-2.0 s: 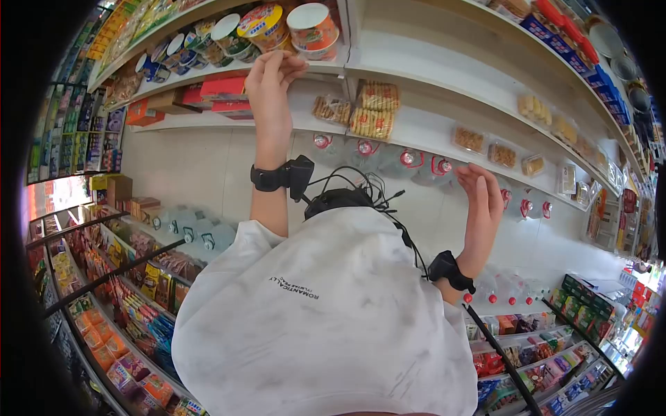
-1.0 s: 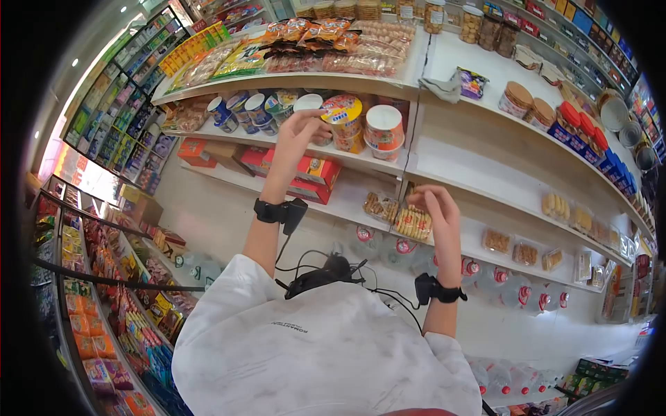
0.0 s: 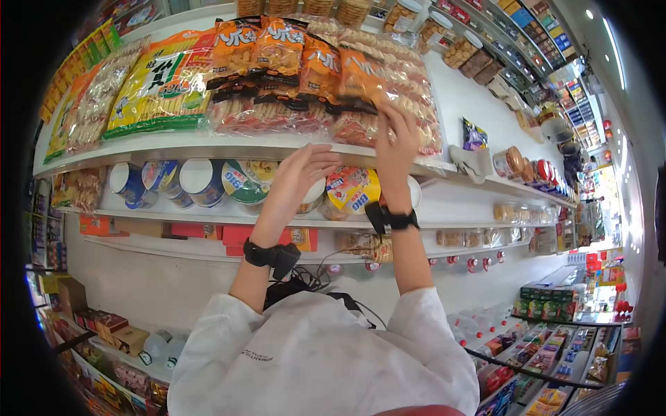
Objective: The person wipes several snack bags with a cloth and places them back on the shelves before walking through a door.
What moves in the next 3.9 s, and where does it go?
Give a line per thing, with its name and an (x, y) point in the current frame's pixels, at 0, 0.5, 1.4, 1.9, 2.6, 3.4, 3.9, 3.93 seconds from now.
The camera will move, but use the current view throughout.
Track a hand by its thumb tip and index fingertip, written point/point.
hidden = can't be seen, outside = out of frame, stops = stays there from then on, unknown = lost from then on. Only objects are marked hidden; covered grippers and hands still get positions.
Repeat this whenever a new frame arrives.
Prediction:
orange snack bags: (363, 79) (298, 130) (482, 252) (530, 382) (501, 390) (495, 381) (479, 394) (479, 395)
left hand: (307, 146)/(329, 149) (319, 173)/(314, 148) (428, 237)/(419, 213) (507, 362)/(509, 348) (488, 388)/(482, 384) (485, 378)/(491, 380) (475, 391)/(481, 393) (475, 392)/(480, 394)
right hand: (382, 117)/(384, 108) (399, 143)/(420, 123) (448, 280)/(466, 260) (502, 375)/(513, 368) (484, 388)/(479, 389) (477, 380)/(476, 385) (474, 393)/(472, 399) (473, 394)/(472, 400)

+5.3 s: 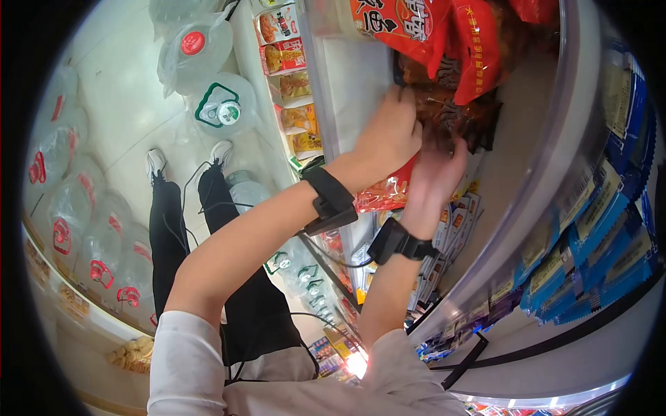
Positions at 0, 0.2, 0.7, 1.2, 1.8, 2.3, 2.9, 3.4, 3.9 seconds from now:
left hand: (411, 119)/(417, 89) (424, 107)/(427, 73) (404, 139)/(411, 117) (343, 240)/(348, 215) (246, 289)/(251, 256) outside/(235, 390) unknown
right hand: (458, 133)/(445, 120) (466, 118)/(454, 106) (443, 118)/(429, 108) (454, 100)/(447, 95) (441, 106)/(435, 108) (436, 110)/(447, 109) unknown

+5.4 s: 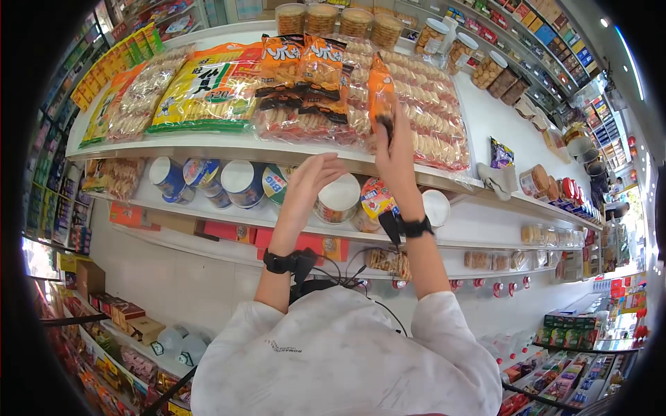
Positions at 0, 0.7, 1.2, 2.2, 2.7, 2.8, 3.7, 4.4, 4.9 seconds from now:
orange snack bags: (382, 94) (264, 148) (221, 171) (257, 164) (241, 178) (239, 177) (451, 268) (498, 397) (500, 406)
left hand: (317, 159)/(332, 154) (246, 155)/(269, 139) (218, 172)/(218, 159) (255, 177)/(263, 168) (244, 190)/(239, 177) (245, 190)/(243, 177) (440, 290)/(448, 251) (487, 407)/(503, 390) (497, 407)/(501, 398)
right hand: (378, 129)/(394, 103) (306, 199)/(283, 177) (290, 129)/(290, 102) (301, 210)/(274, 200) (280, 233)/(265, 204) (283, 236)/(268, 203) (445, 287)/(458, 266) (490, 403)/(493, 394) (495, 410)/(494, 408)

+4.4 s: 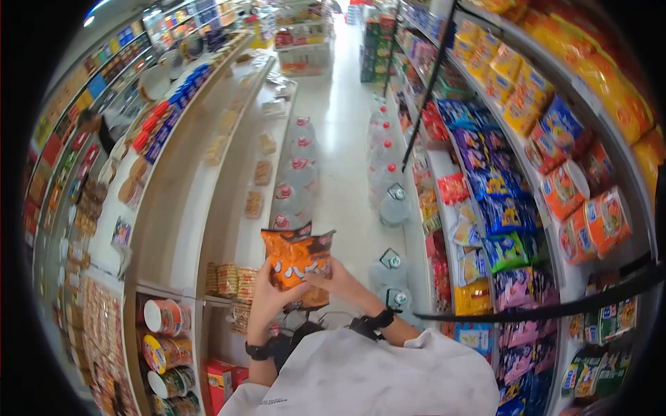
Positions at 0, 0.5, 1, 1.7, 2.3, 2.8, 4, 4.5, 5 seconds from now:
orange snack bags: (299, 260) (379, 197) (381, 153) (443, 147) (445, 151) (446, 153) (445, 151) (445, 151) hidden
left hand: (307, 285)/(289, 252) (376, 204)/(373, 188) (376, 146)/(377, 151) (437, 148)/(437, 138) (435, 158)/(439, 149) (437, 156)/(436, 144) (431, 158)/(434, 153) (351, 96)/(356, 95) (241, 152)/(242, 156)
right hand: (304, 277)/(304, 259) (382, 204)/(388, 197) (380, 154)/(387, 157) (438, 153)/(444, 154) (450, 155)/(453, 161) (451, 159)/(455, 161) (449, 153)/(448, 158) (404, 109)/(391, 110) (319, 106)/(314, 110)

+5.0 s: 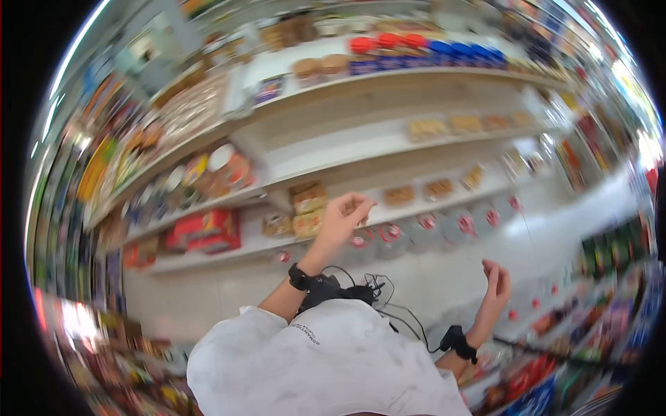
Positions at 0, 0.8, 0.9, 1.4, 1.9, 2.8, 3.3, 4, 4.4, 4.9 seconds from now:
orange snack bags: hidden (133, 137) (133, 137) (133, 137) (133, 137) (128, 137) (119, 160) (132, 174) (151, 179) (217, 256)
left hand: (370, 203)/(374, 201) (151, 263)/(162, 267) (144, 262)/(152, 263) (138, 241)/(145, 243) (122, 191)/(127, 191) (130, 143)/(131, 144) (122, 166)/(127, 157) (134, 177)/(137, 170) (152, 187)/(157, 176) (218, 257)/(228, 235)
right hand: (497, 268)/(491, 262) (244, 221)/(251, 233) (223, 216)/(229, 227) (227, 192)/(218, 204) (175, 171)/(178, 171) (146, 137)/(147, 124) (130, 171)/(120, 159) (131, 189)/(141, 164) (147, 200)/(160, 177) (203, 276)/(234, 260)

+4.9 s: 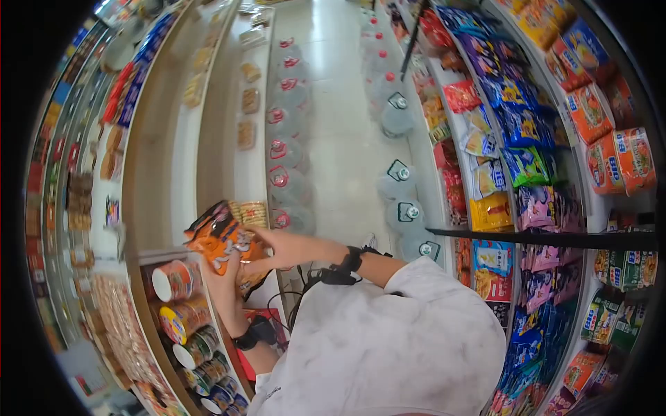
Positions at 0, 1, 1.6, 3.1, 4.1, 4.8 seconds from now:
orange snack bags: (229, 245) (413, 60) (433, 67) (457, 60) (453, 62) hidden
left hand: (234, 253)/(213, 238) (405, 66)/(398, 65) (327, 36)/(328, 41) (445, 72)/(445, 58) (435, 61)/(433, 61) (261, 71)/(256, 73)
right hand: (251, 272)/(240, 232) (406, 63)/(413, 64) (437, 74)/(437, 79) (450, 64)/(456, 70) (454, 69)/(452, 70) (331, 56)/(328, 60)

